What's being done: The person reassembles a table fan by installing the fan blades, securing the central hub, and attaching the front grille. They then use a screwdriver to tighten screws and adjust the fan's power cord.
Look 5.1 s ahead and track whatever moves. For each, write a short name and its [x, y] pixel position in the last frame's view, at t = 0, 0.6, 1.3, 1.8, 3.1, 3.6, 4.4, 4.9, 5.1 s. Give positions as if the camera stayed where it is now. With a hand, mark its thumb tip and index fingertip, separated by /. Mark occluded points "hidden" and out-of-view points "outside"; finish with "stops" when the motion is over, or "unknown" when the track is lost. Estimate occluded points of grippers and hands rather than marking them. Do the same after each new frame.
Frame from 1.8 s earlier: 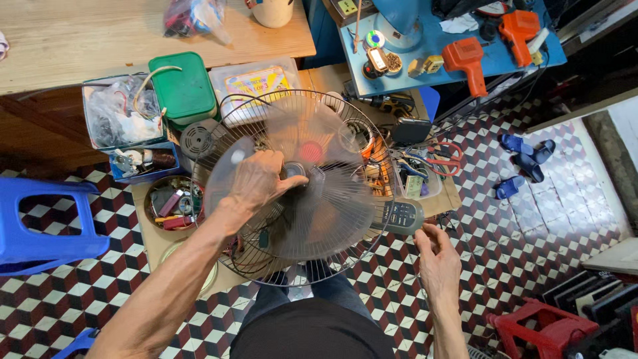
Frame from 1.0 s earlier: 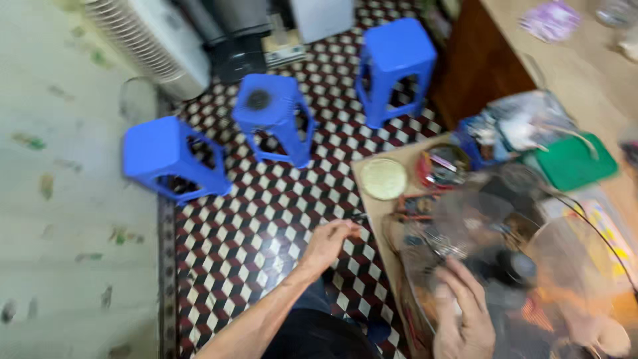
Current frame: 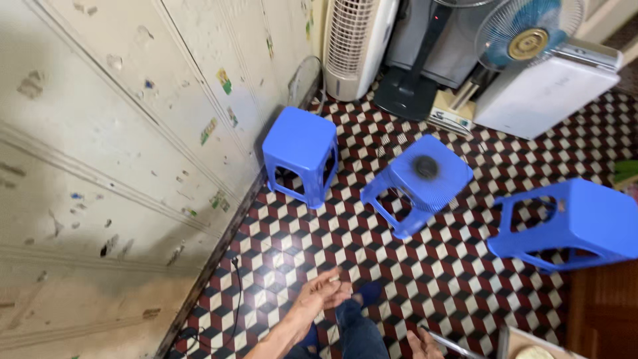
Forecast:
black wire front fan grille: [425, 168] [425, 168] [425, 168] [423, 182] outside outside outside outside outside
left hand: [336, 278]/[339, 267] [345, 186]/[346, 191] [382, 178]/[409, 181] [371, 199]/[392, 201] outside outside outside outside outside
right hand: [412, 319]/[415, 313] [406, 224]/[410, 226] [403, 240]/[405, 249] [365, 269]/[364, 278] outside outside outside outside outside

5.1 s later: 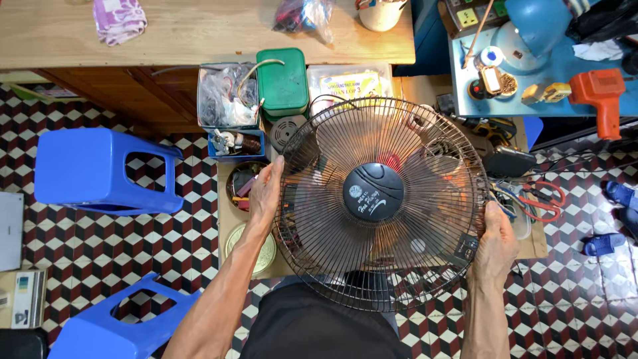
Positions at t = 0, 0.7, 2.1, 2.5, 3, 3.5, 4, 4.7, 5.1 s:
black wire front fan grille: [373, 193] [373, 194] [362, 173] [356, 163] [355, 165] [361, 171] [368, 168] stops
left hand: [278, 161]/[276, 165] [279, 163]/[278, 168] [280, 243]/[274, 235] [274, 235]/[264, 235] [277, 240]/[267, 236] [275, 245]/[287, 238] [285, 248]/[280, 237] [291, 247]/[277, 252] [294, 242]/[273, 252]
right hand: [494, 206]/[479, 199] [499, 206]/[481, 202] [432, 101]/[420, 116] [426, 95]/[410, 96] [421, 98]/[417, 102] [424, 105]/[423, 106] [421, 101]/[424, 102] [407, 97]/[411, 96] [403, 96]/[409, 98]

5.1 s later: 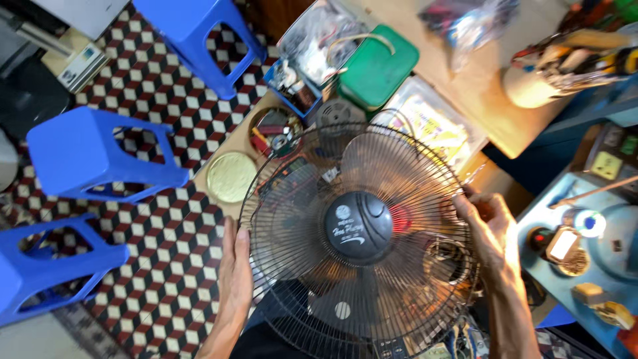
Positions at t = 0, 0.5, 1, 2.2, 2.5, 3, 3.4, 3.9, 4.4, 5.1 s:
left hand: [241, 231]/[228, 219] [241, 227]/[237, 220] [245, 226]/[239, 217] [272, 215]/[258, 202] [273, 220]/[257, 206] [262, 226]/[241, 212] [266, 240]/[261, 191] [310, 216]/[289, 162] [363, 236]/[349, 187] [363, 237]/[347, 192]
right hand: [458, 199]/[465, 205] [458, 197]/[467, 204] [473, 193]/[474, 193] [476, 193]/[475, 208] [474, 199]/[469, 210] [475, 197]/[465, 209] [475, 201]/[495, 200] [548, 128]/[555, 123] [542, 90]/[558, 81] [563, 80]/[569, 78]

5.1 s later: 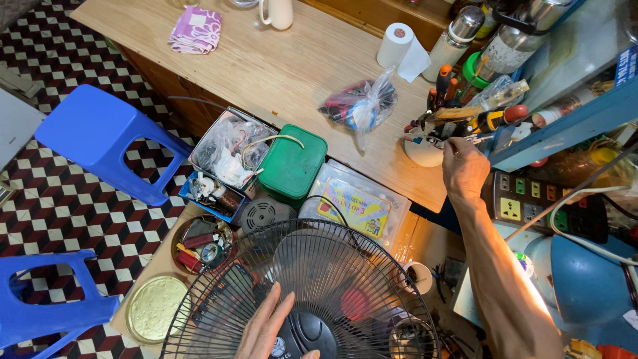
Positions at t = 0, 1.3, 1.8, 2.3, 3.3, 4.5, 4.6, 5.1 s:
black wire front fan grille: [301, 339] outside stops
left hand: [314, 344]/[286, 294] outside outside outside outside outside outside outside
right hand: [445, 142]/[450, 140] outside outside outside outside outside outside outside

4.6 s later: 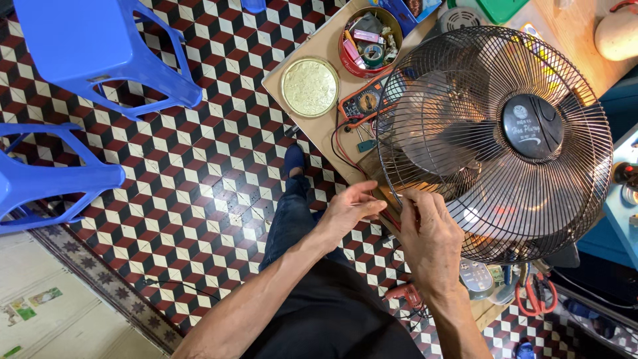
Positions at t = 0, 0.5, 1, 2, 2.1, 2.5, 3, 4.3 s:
left hand: [382, 205]/[377, 184] [390, 200]/[394, 192] [398, 201]/[395, 191] [385, 204]/[386, 193] [384, 203]/[385, 191] [392, 197]/[392, 189] [394, 204]/[401, 195] [395, 204]/[400, 197]

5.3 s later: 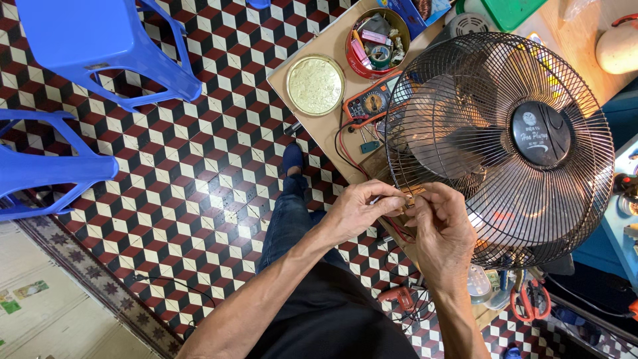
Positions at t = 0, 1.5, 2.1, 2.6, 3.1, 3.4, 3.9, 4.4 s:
right hand: [418, 201]/[423, 188] [411, 204]/[419, 191] [410, 203]/[418, 192] [414, 208]/[420, 193] [431, 205]/[440, 193] [421, 207]/[433, 188] [413, 202]/[419, 194] [412, 203]/[419, 198]

